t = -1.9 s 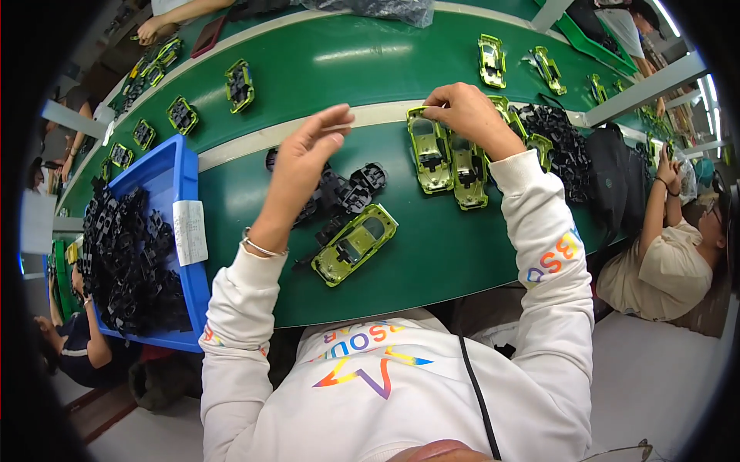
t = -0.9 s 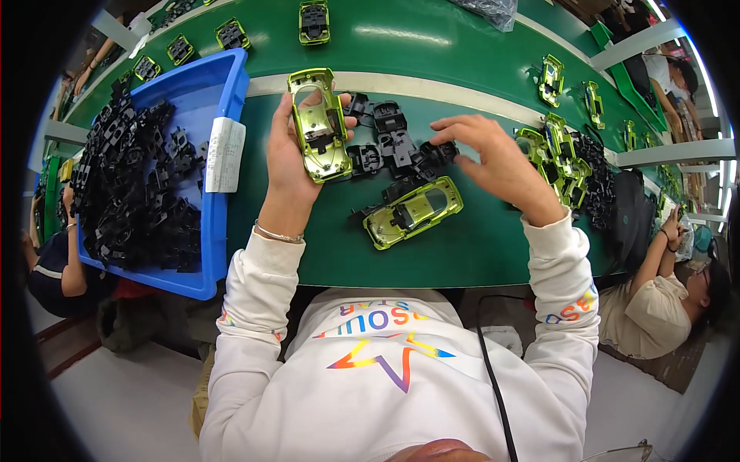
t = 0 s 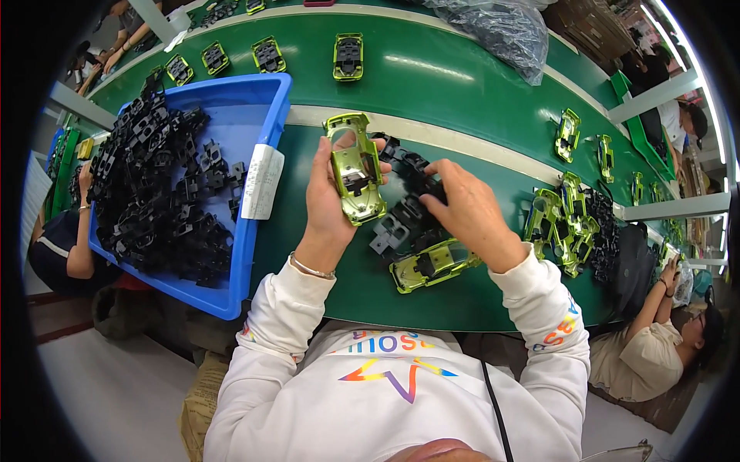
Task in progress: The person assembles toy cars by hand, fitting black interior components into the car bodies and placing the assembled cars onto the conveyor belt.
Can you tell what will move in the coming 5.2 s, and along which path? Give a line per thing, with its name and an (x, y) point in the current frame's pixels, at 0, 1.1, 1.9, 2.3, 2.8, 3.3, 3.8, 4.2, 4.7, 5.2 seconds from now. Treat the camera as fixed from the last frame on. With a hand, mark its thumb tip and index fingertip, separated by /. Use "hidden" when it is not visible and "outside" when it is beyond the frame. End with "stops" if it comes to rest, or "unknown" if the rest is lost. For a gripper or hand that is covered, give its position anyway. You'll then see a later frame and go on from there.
black car interior tray: (405, 219) (373, 170) (358, 168) (358, 168) (359, 168) (358, 166) (354, 165) stops
left hand: (318, 141)/(361, 129) (321, 164)/(366, 141) (305, 170)/(354, 143) (303, 168)/(355, 141) (307, 167)/(368, 141) (307, 166)/(361, 136) (306, 166)/(367, 142) (304, 166)/(364, 140) (303, 168)/(363, 140) (305, 170)/(370, 144)
right hand: (427, 199)/(436, 175) (387, 206)/(397, 161) (375, 205)/(385, 167) (370, 209)/(382, 168) (374, 206)/(380, 168) (375, 208)/(384, 174) (366, 213)/(376, 177) (366, 209)/(373, 174) stops

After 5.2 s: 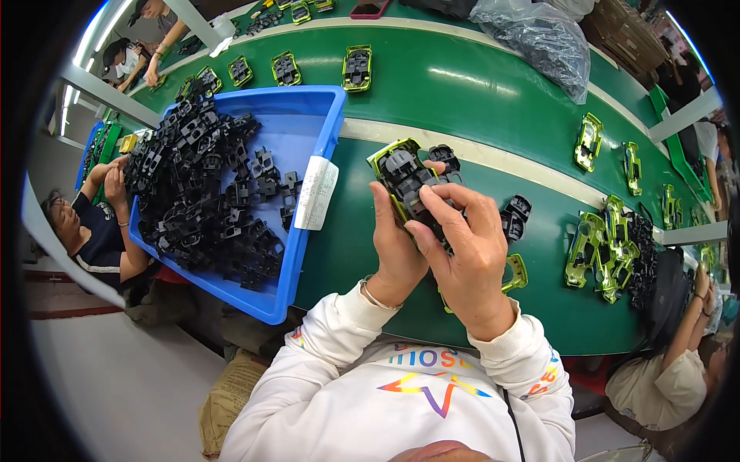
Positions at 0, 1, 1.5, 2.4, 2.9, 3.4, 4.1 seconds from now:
lime green toy car body: (406, 189) (424, 189) (426, 192) (441, 202) (444, 186) (475, 194) (465, 200)
black car interior tray: (409, 182) (430, 182) (430, 182) (441, 192) (445, 179) (478, 186) (467, 192)
left hand: (362, 184)/(427, 163) (386, 181)/(447, 173) (387, 181)/(440, 179) (439, 196)/(454, 167) (442, 174)/(454, 145) (479, 182)/(484, 152) (466, 190)/(478, 161)
right hand: (417, 226)/(430, 193) (434, 223)/(427, 186) (437, 221)/(430, 185) (512, 195)/(500, 158) (615, 293)/(619, 283) (625, 277)/(642, 269) (593, 292)/(597, 295)

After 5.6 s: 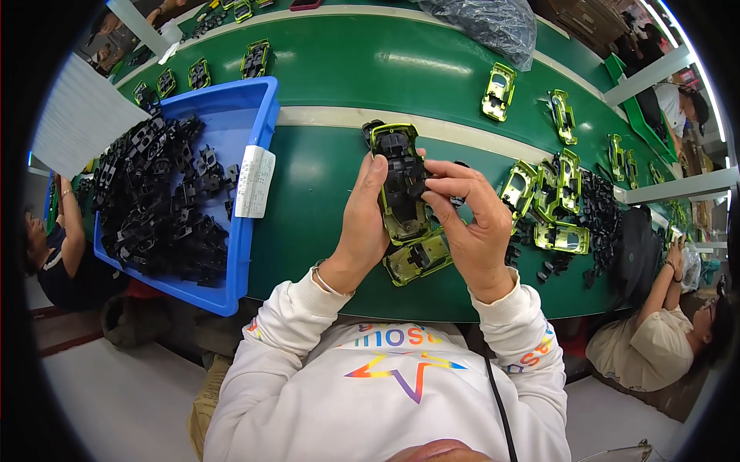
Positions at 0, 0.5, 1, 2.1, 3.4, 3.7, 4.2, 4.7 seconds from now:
lime green toy car body: (401, 184) (400, 185) (399, 186) (348, 50) (317, 49) stops
lime green toy car body: (498, 91) (498, 91) (498, 91) (498, 91) (316, 102) (328, 139) (352, 145) (360, 152)
black car interior tray: (399, 171) (399, 174) (397, 173) (349, 48) (318, 48) stops
black car interior tray: hidden hidden hidden (392, 145) (379, 145) (391, 130) (365, 147) (364, 146)
small black plastic part: (416, 185) (407, 193) (401, 185) hidden hidden hidden hidden hidden
left hand: (368, 157)/(409, 148) (384, 176)/(393, 144) (394, 192)/(402, 141) (332, 46)/(334, 48) (307, 96)/(307, 84) (307, 130)/(324, 116) (339, 145)/(345, 123) (333, 155)/(352, 132)
right hand: (427, 195)/(433, 182) (424, 203)/(431, 202) (431, 195)/(440, 169) (507, 220)/(504, 207) (382, 175)/(389, 154) (411, 146)/(407, 127) (381, 185)/(388, 144) (385, 188)/(390, 150)

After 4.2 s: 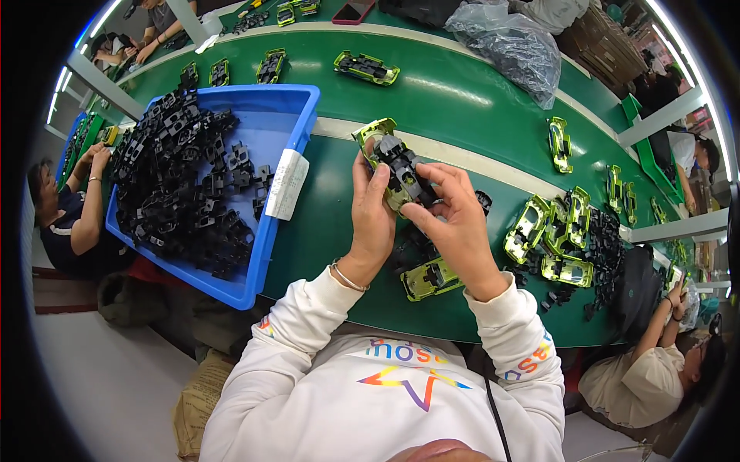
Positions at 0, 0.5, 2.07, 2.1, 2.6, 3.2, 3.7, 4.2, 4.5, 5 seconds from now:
lime green toy car body: (386, 165) (399, 170) (407, 178) (409, 179) (422, 184) (439, 190) (438, 185) (440, 186) (443, 191) (448, 198)
black car interior tray: (401, 169) (402, 167) (405, 168) (407, 169) (417, 173) (427, 178) (436, 176) (440, 176) (444, 178) (450, 185)
small black plastic part: hidden hidden hidden hidden hidden (502, 271) (442, 207) (436, 186) (438, 190) (441, 195)
left hand: (373, 163)/(379, 143) (367, 172)/(385, 152) (395, 184)/(405, 162) (399, 187)/(407, 163) unknown
right hand: (408, 205)/(419, 168) (412, 209)/(421, 174) (422, 215)/(414, 178) (423, 217)/(416, 177) (524, 284)/(528, 272) (497, 284)/(500, 275) (456, 219)/(451, 200) (449, 192)/(455, 183) (448, 205)/(457, 185) (449, 209)/(458, 190)

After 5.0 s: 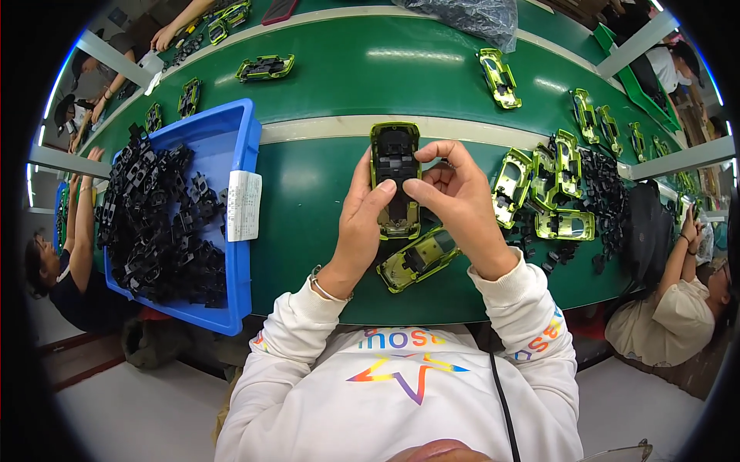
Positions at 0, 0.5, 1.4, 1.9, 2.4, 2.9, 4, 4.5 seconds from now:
lime green toy car body: (395, 180) (407, 184) (387, 148) (334, 56) (320, 61) stops
lime green toy car body: (498, 77) (498, 77) (498, 77) (498, 77) (488, 75) (407, 62) (344, 156) (350, 158)
black car interior tray: (395, 165) (407, 174) (388, 136) (337, 55) (320, 58) stops
black car interior tray: (417, 192) (417, 192) (417, 192) (417, 192) hidden hidden (411, 149) (403, 166)
small black plastic part: (398, 174) (408, 182) (386, 146) hidden hidden hidden hidden hidden
left hand: (388, 180)/(385, 142) (402, 192)/(392, 150) (383, 148)/(387, 128) (331, 44)/(326, 50) (488, 77)/(465, 73) (389, 66)/(394, 64) (381, 158)/(362, 135) (378, 168)/(364, 137)
right hand: (409, 188)/(416, 164) (433, 193)/(431, 183) (446, 191)/(436, 161) (521, 258)/(523, 245) (478, 232)/(473, 215) (429, 195)/(424, 193) (416, 198)/(420, 148) (424, 192)/(412, 146)

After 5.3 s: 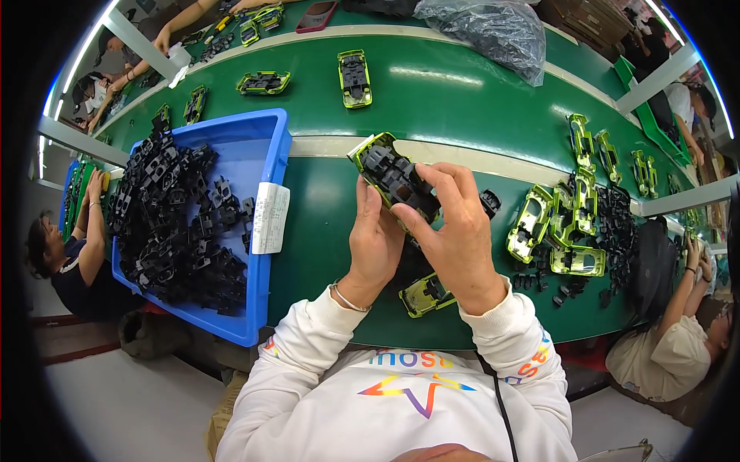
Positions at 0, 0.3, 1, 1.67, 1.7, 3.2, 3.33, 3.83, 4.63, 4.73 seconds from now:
lime green toy car body: (391, 182) (392, 182) (388, 181) (393, 184) (395, 184) (458, 223) (462, 227) (446, 222) (427, 213) (429, 213)
black car interior tray: (399, 179) (397, 180) (391, 176) (395, 175) (396, 176) (418, 183) (421, 185) (433, 200) (425, 195) (428, 196)
small black plastic part: hidden hidden hidden hidden hidden (524, 280) (524, 278) (461, 224) (425, 206) (428, 206)
left hand: (362, 185)/(388, 163) (362, 186)/(387, 163) (363, 186)/(386, 165) (368, 187)/(393, 168) (367, 187)/(393, 168) (422, 195)/(425, 167) (424, 199)/(427, 170) (403, 191)/(441, 181) (419, 209)/(425, 178) (422, 211)/(428, 180)
right hand: (404, 208)/(426, 168) (407, 214)/(424, 170) (404, 214)/(416, 181) (408, 222)/(402, 189) (407, 222)/(402, 189) (531, 296)/(536, 287) (524, 285)/(529, 274) (485, 241)/(485, 232) (451, 227)/(445, 210) (452, 222)/(459, 198)

